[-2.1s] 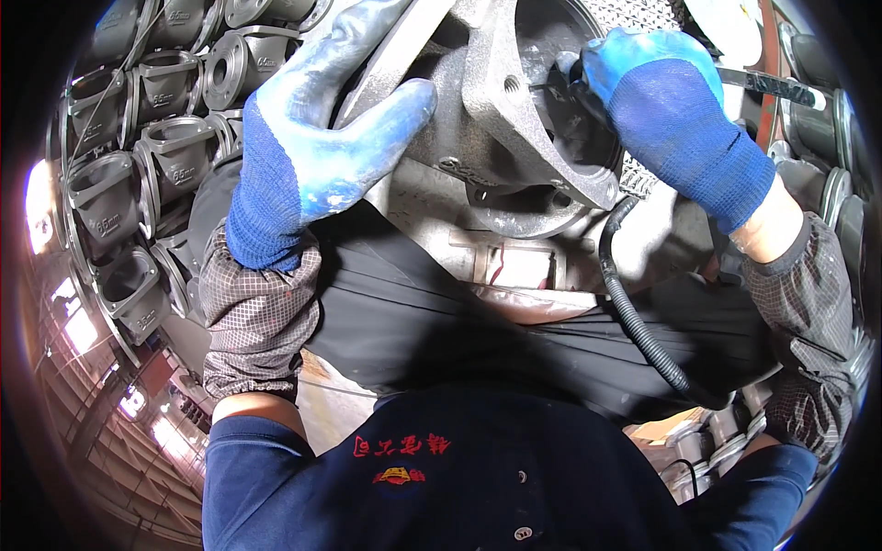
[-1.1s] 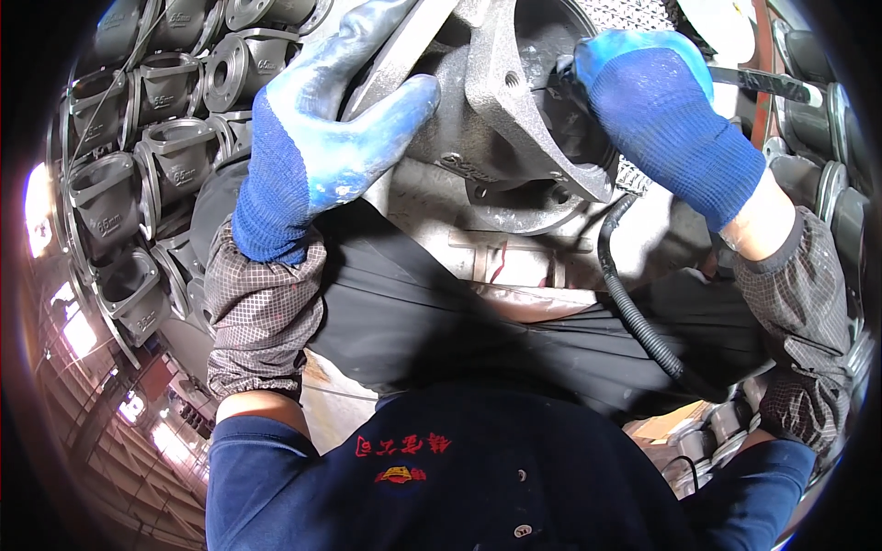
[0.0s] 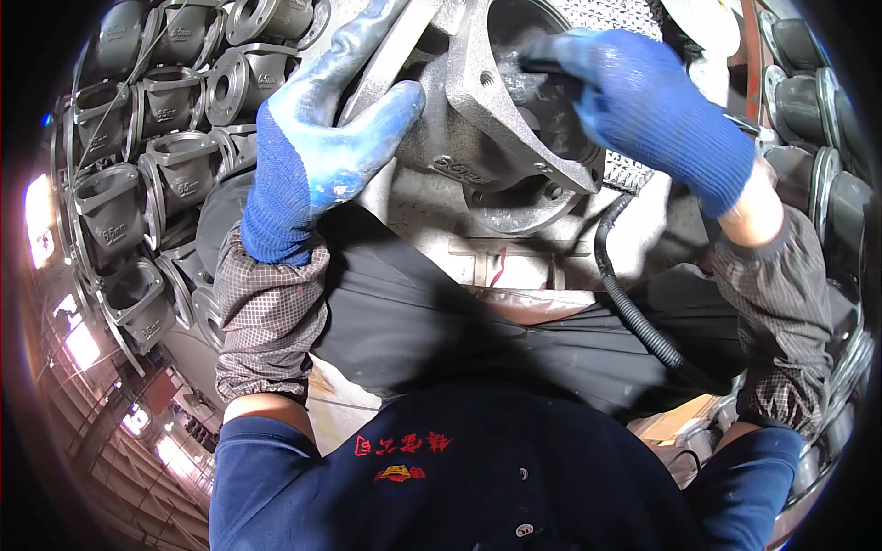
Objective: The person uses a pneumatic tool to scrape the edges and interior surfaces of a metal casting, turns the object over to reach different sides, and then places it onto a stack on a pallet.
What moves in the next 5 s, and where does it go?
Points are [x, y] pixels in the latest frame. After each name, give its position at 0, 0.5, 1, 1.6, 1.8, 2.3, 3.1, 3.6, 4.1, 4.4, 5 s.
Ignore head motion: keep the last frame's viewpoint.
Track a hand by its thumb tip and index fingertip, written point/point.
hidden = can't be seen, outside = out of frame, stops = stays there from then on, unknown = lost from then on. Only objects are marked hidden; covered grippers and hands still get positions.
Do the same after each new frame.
grey flanged metal valve casting: [475, 103] [472, 111] [464, 93] [466, 75] [489, 70] [483, 76] [499, 84] [500, 73] [504, 141] [478, 122] [477, 87]
thin flat metal scraper blade: [730, 120] [624, 76] [602, 159] [591, 142] [603, 165] [601, 173] [633, 130] [629, 89] [629, 171] [607, 123] [604, 88]
left hand: [407, 89]/[393, 12] [393, 75]/[374, 7] [369, 62]/[356, 26] [353, 42]/[354, 8] [396, 56]/outside [350, 24]/[382, 6] outside [371, 12]/[406, 9] [377, 52]/[396, 17] [349, 19]/[379, 18] [346, 27]/[382, 23]
right hand: [571, 79]/[534, 58] [659, 103]/[631, 76] [598, 115]/[566, 120] [588, 82]/[565, 69] [613, 75]/[590, 62] [618, 46]/[584, 41] [626, 47]/[613, 33] [623, 38]/[602, 22] [612, 83]/[604, 57] [578, 51]/[575, 16] [600, 29]/[575, 24]

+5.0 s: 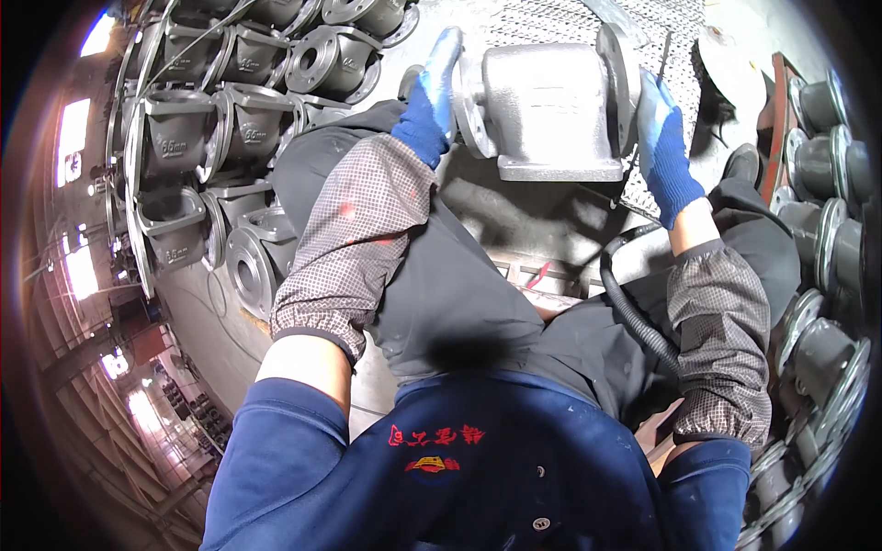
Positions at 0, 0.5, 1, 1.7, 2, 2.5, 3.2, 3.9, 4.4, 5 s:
grey flanged metal valve casting: [547, 105] [580, 123] [577, 126] [584, 128] [577, 129] [559, 127] [578, 124] [579, 120] [606, 128] [575, 93]
thin flat metal scraper blade: [645, 124] [683, 140] [730, 186] [764, 182] [754, 149] [743, 172] [743, 191] [745, 135] [669, 233] [662, 180]
left hand: [456, 30]/[481, 36] [520, 58]/[531, 29] [530, 55]/[552, 28] [525, 59]/[545, 27] [525, 55]/[548, 28] [527, 60]/[550, 27] [534, 60]/[550, 35] [516, 65]/[533, 31] [585, 87]/[526, 19] [496, 10]/[513, 17]
right hand: [648, 74]/[629, 69] [698, 113]/[690, 70] [626, 117]/[585, 81] [637, 108]/[596, 83] [619, 95]/[590, 80] [605, 110]/[605, 102] [614, 113]/[612, 100] [751, 124]/[739, 98] [693, 154]/[676, 141] [682, 110]/[670, 93]

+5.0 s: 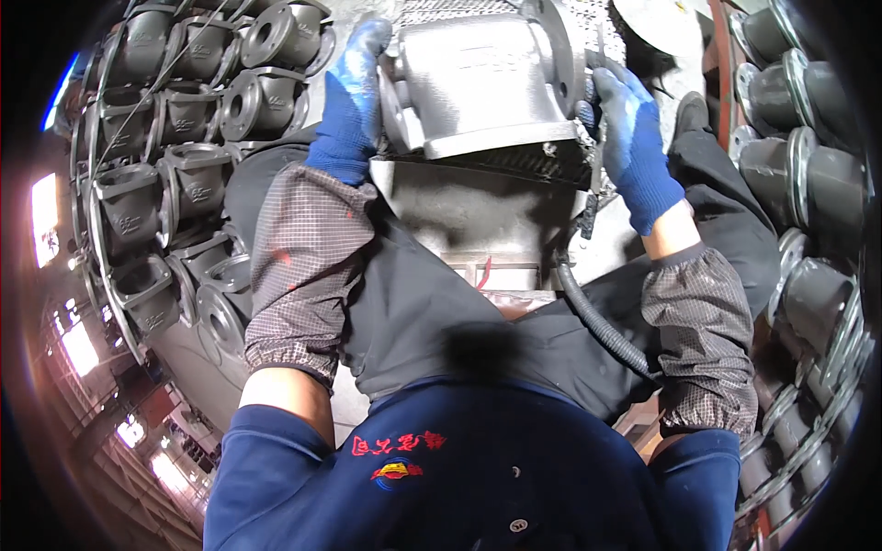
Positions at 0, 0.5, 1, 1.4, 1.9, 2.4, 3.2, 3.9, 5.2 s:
grey flanged metal valve casting: [480, 83] [514, 89] [541, 99] [562, 129] [522, 122] [515, 116] [427, 128] [547, 97] [538, 105]
thin flat metal scraper blade: [597, 152] [614, 178] [666, 169] [685, 180] [652, 171] [630, 138] [538, 88] [689, 200] [691, 106]
left hand: [378, 21]/[403, 21] [451, 4]/outside [545, 37]/outside [559, 136]/[626, 86] [464, 138]/[495, 70] [428, 66]/[434, 55] [351, 82]/[382, 85] [461, 80]/[438, 57] [461, 83]/[440, 59]
right hand: [604, 72]/[590, 56] [620, 109]/[606, 99] [684, 113]/[665, 96] [700, 115]/[674, 101] [641, 113]/[619, 118] [617, 72]/[601, 92] [480, 69]/[470, 54] [676, 135]/[658, 145] [685, 88]/[676, 76]

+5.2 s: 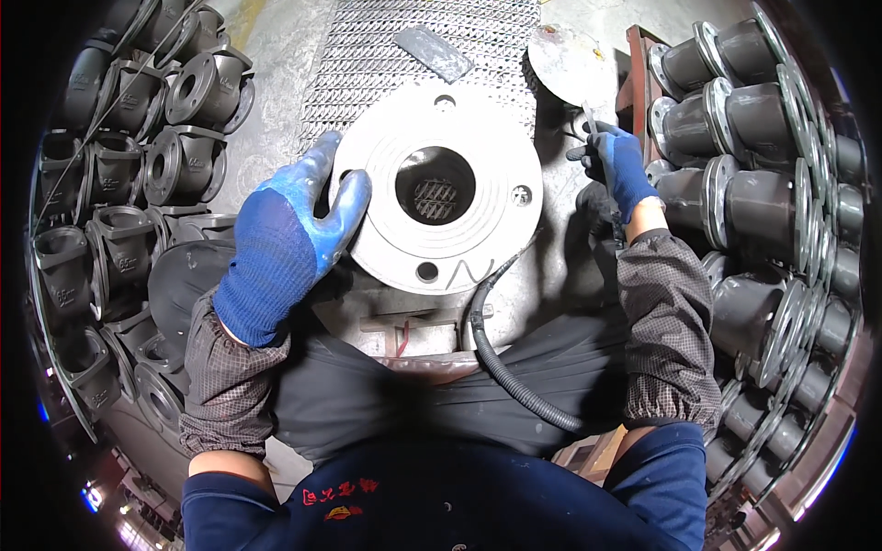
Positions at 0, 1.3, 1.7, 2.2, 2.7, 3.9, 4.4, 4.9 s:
grey flanged metal valve casting: [437, 190] [335, 170] [398, 204] [446, 262] [453, 198] [422, 274] [430, 296] [444, 297]
thin flat metal scraper blade: [598, 152] [553, 244] [548, 231] [558, 260] [558, 226] [570, 217] [564, 292] [621, 311]
left hand: [360, 177]/[341, 146] [289, 101]/[296, 104] [360, 127]/[352, 119] [485, 224]/[469, 181] [494, 93]/[494, 78] [404, 262]/[410, 198] [470, 259]/[462, 223] [482, 246]/[469, 198]
right hand: [592, 134]/[584, 122] [568, 202]/[531, 184] [560, 199]/[527, 183] [563, 217]/[555, 194] [570, 186]/[556, 167] [572, 212]/[564, 180] [594, 309]/[567, 284] [584, 304]/[562, 269]

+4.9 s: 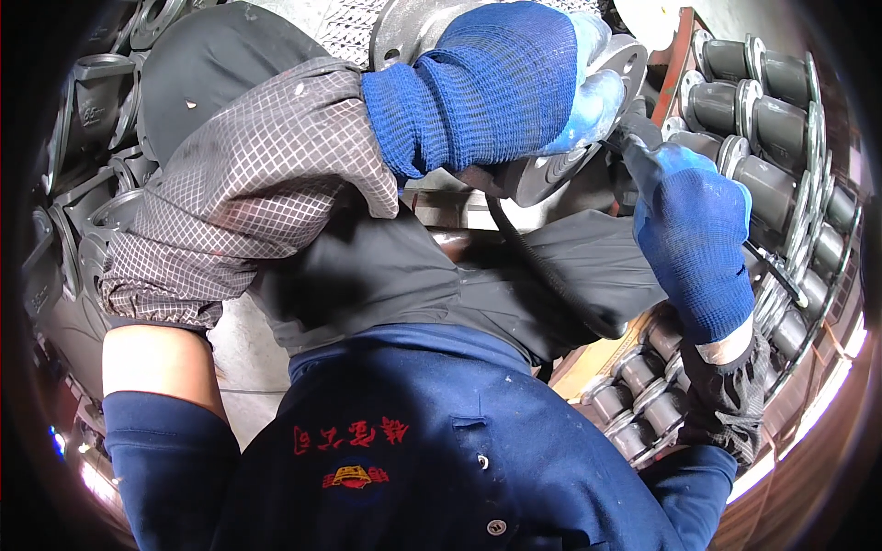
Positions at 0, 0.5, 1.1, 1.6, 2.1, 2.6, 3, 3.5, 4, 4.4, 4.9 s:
grey flanged metal valve casting: [537, 138] [544, 145] [550, 143] [566, 145] [549, 103] [479, 49] [490, 17] outside outside [612, 22] [680, 87]
thin flat metal scraper blade: [689, 204] [690, 204] [691, 198] [723, 216] [741, 89] [612, 16] outside outside outside [688, 84] [687, 127]
left hand: [615, 92]/[590, 54] [618, 93]/[593, 57] [620, 89]/[594, 61] [631, 91]/[608, 71] [652, 55]/[621, 57] outside [345, 0]/outside outside outside outside outside
right hand: [657, 189]/[641, 152] [659, 190]/[642, 160] [664, 181]/[653, 159] [668, 180]/[655, 161] [743, 113]/[723, 89] [562, 19]/outside outside outside outside [659, 57]/[646, 38] [697, 97]/[683, 77]

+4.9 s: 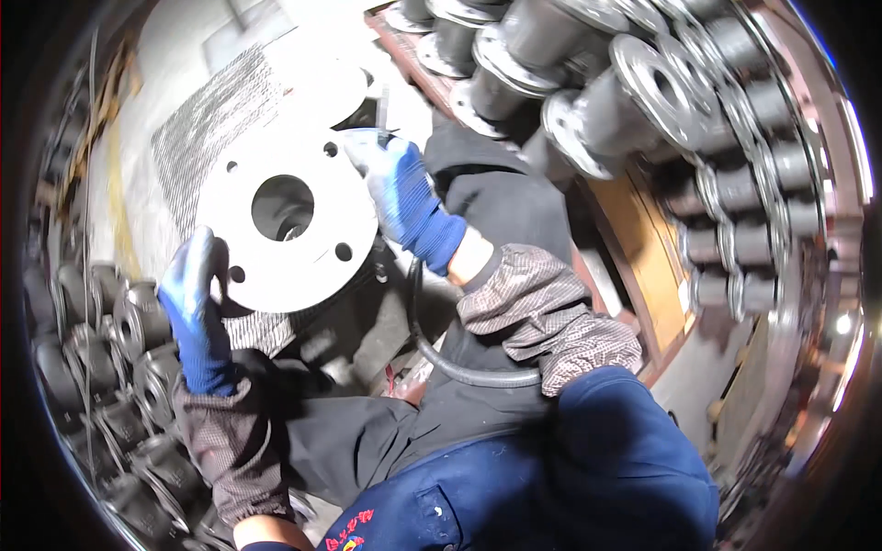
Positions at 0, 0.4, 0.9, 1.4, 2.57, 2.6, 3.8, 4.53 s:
grey flanged metal valve casting: [289, 218] [527, 261] [744, 329] [723, 254] [684, 184] stops
thin flat metal scraper blade: [382, 158] [583, 236] [715, 309] [699, 308] [677, 216] [677, 215] [686, 114] [760, 245]
grey flanged metal valve casting: [627, 107] [627, 107] [627, 107] [627, 107] [627, 107] [627, 107] [629, 105] [714, 196]
left hand: [195, 232]/[216, 253] [209, 316]/[159, 234] [648, 272]/[629, 275] [670, 247]/[653, 221] [647, 179]/[647, 194] [646, 176]/[645, 191] [622, 73]/[617, 51] [721, 155]/[707, 156]
right hand: [349, 139]/[329, 148] [737, 224]/[744, 190] [699, 297]/[697, 274] [697, 290]/[693, 275] [670, 200]/[662, 201] [671, 200]/[663, 202] [675, 100]/[659, 94] [752, 218]/[747, 206]

